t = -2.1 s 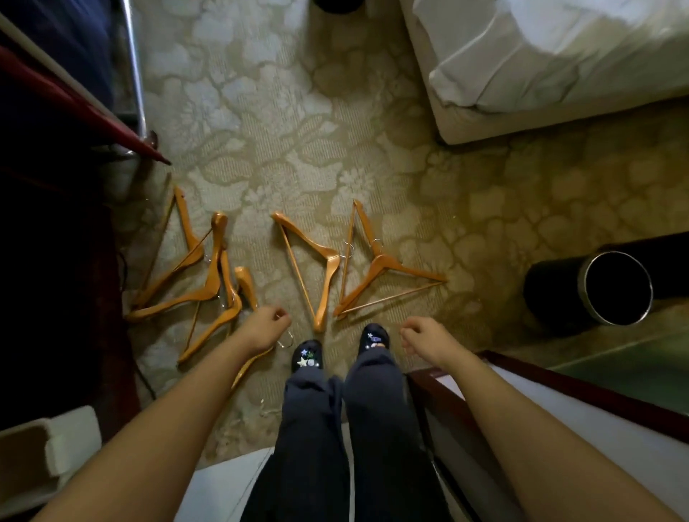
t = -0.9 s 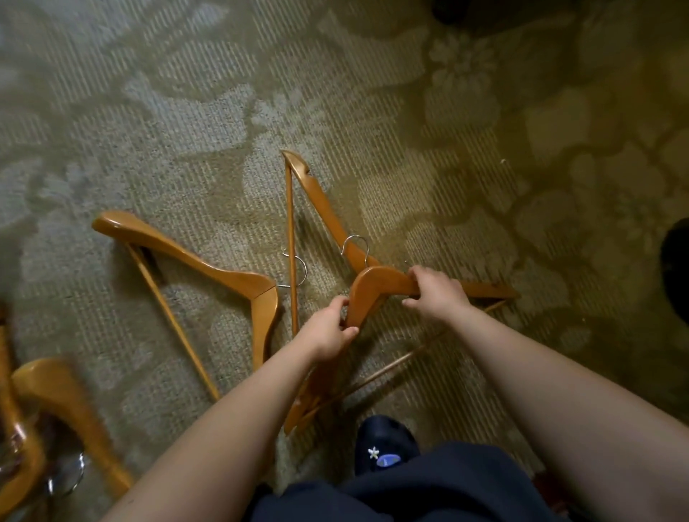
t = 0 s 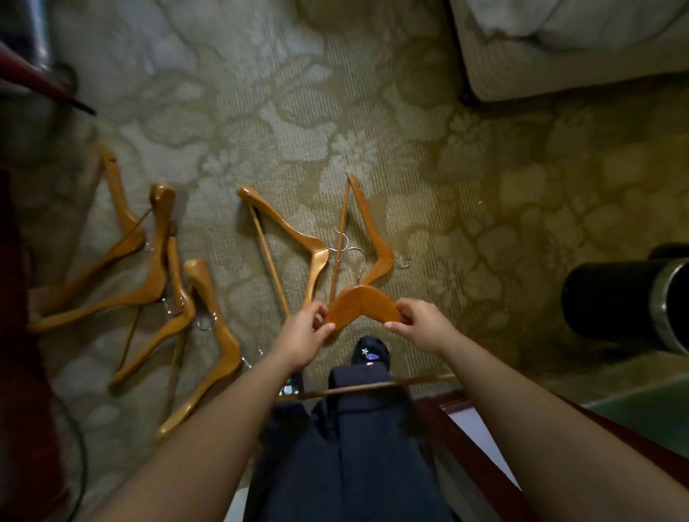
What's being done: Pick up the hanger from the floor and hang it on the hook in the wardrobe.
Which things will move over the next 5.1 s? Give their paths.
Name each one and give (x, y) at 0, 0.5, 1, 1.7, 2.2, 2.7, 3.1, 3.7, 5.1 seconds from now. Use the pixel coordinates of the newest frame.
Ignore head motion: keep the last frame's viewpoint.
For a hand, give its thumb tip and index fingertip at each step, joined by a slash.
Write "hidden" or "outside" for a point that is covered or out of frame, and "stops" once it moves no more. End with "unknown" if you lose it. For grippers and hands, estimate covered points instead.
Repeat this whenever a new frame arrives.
wooden hanger: (362, 302) outside hidden hidden hidden hidden hidden hidden hidden
left hand: (334, 322)/(332, 317) outside unknown
right hand: (381, 323)/(385, 314) outside unknown

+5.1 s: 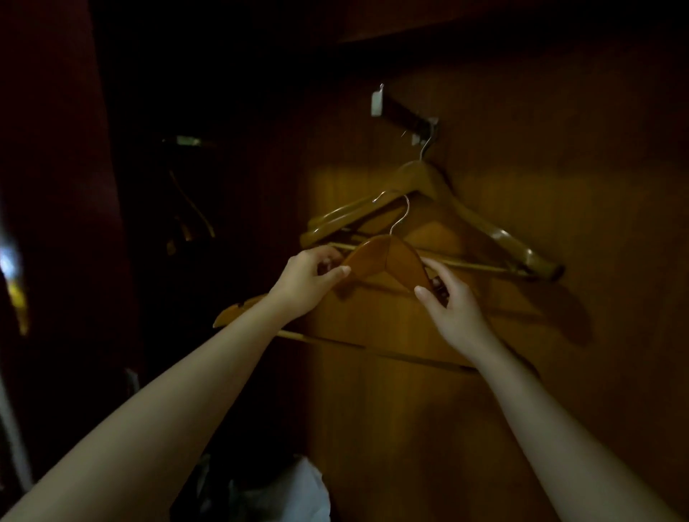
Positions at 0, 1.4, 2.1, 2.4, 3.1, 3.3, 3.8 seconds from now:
wooden hanger: (385, 256) (417, 160) (412, 169) (409, 170) stops
left hand: (347, 265)/(347, 262) (379, 187)/(385, 164) (372, 200)/(372, 183) (366, 194)/(370, 172) (364, 219)/(355, 186) (365, 236)/(365, 208) (389, 362)/(393, 361)
right hand: (413, 285)/(414, 257) (439, 175)/(444, 148) (455, 208)/(446, 153) (437, 210)/(445, 177) (428, 216)/(447, 178) (430, 236)/(441, 205) (441, 375)/(443, 370)

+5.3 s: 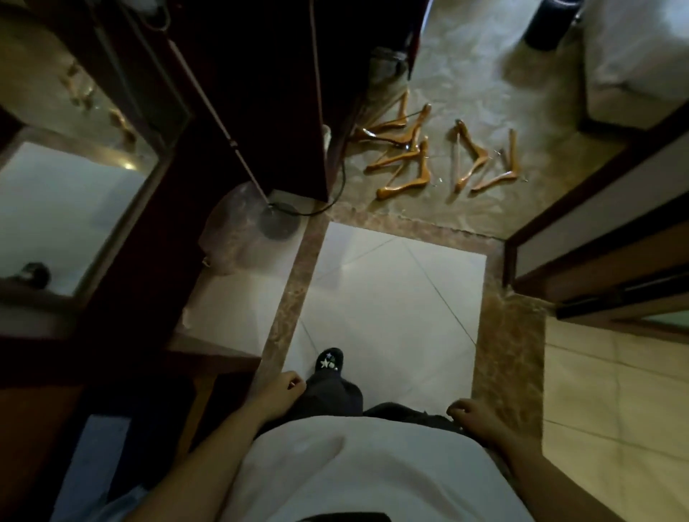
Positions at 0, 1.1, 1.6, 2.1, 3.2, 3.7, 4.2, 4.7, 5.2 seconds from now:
notched wooden hanger: (511, 174) (511, 174) (511, 174) (511, 174) (511, 174) (515, 175) (523, 166) (531, 136) (536, 88)
left hand: (302, 383)/(302, 394) (462, 195)/(456, 204) (494, 121)/(495, 125) (509, 56)/(503, 65) (501, 146)/(499, 145) (493, 160)/(501, 155) (503, 152)/(511, 141) (518, 129)/(516, 129) (522, 80)/(521, 81)
right hand: (455, 415)/(449, 420) (568, 190)/(556, 196) (582, 170)/(569, 178) (570, 88)/(562, 99) (519, 160)/(518, 167) (500, 175)/(505, 183) (516, 175)/(520, 180) (535, 145)/(538, 145) (546, 97)/(544, 98)

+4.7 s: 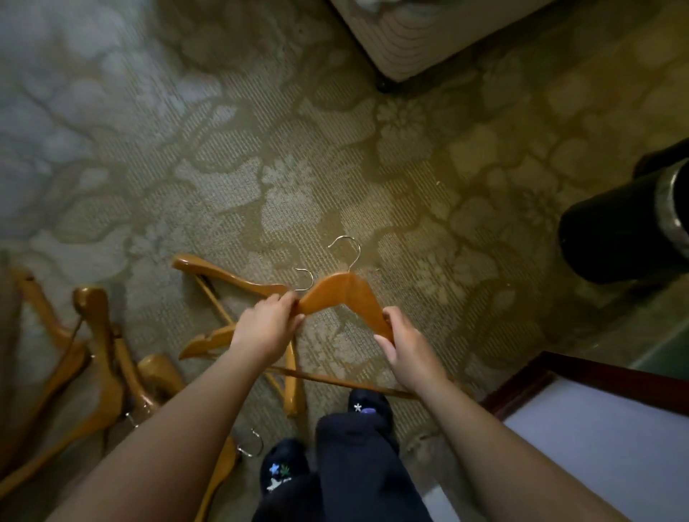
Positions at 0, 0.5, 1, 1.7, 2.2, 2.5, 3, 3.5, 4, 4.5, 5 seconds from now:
notched wooden hanger: (344, 290) outside hidden hidden hidden hidden hidden hidden hidden hidden hidden
left hand: (305, 310)/(299, 298) outside unknown
right hand: (375, 332)/(378, 314) outside unknown

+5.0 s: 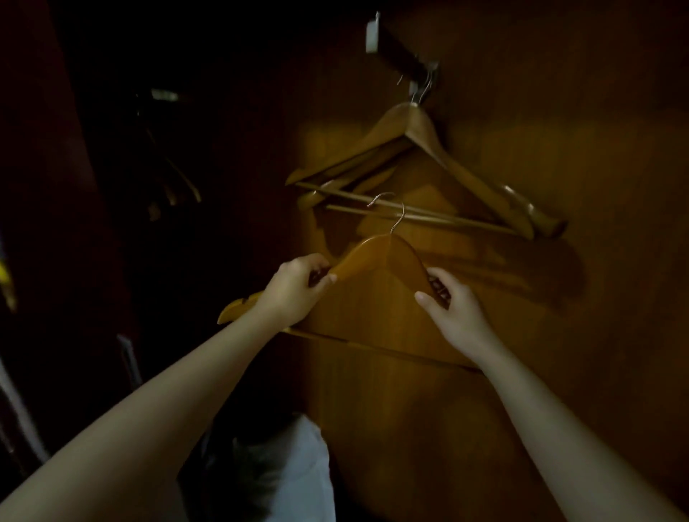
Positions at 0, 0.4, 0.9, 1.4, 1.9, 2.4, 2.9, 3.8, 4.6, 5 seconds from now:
notched wooden hanger: (389, 253) (442, 138) (432, 80) (409, 100) (409, 111) (414, 110) (407, 111) hidden hidden hidden
left hand: (335, 275)/(334, 271) (381, 163)/(379, 153) (382, 117)/(382, 101) (372, 139)/(371, 126) (369, 158)/(372, 132) (377, 158)/(372, 136) (376, 199)/(368, 167) (326, 520)/outside outside unknown
right hand: (413, 292)/(418, 268) (465, 186)/(476, 148) (457, 115)/(472, 76) (434, 127)/(447, 85) (442, 178)/(450, 113) (450, 157)/(462, 112) (435, 194)/(437, 176) outside unknown

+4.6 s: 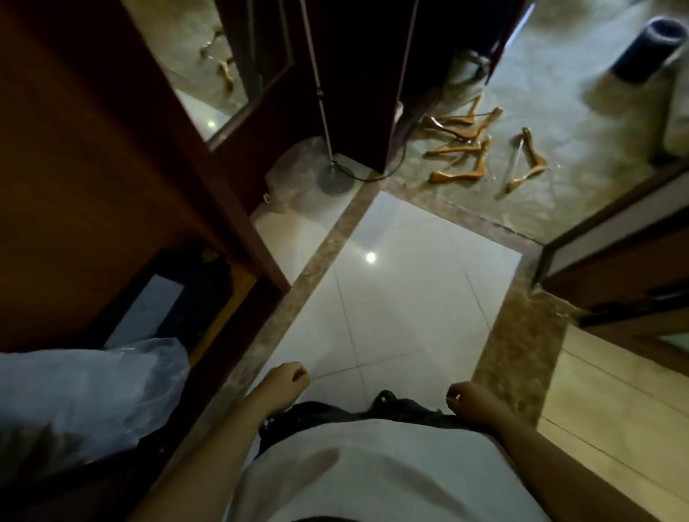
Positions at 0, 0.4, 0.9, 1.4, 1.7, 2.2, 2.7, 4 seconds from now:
left hand: (306, 376)/(304, 388) (388, 340)/(386, 346) (427, 234)/(426, 240) (491, 133)/(485, 143) (517, 99)/(516, 106) (538, 88)/(540, 91) (582, 57)/(581, 61) (538, 153)/(541, 150)
right hand: (449, 397)/(447, 398) (519, 414)/(517, 423) (540, 274)/(530, 280) (572, 200)/(563, 206) (613, 169)/(605, 176) (643, 81)/(633, 89) (628, 77)/(620, 85) (536, 169)/(538, 175)

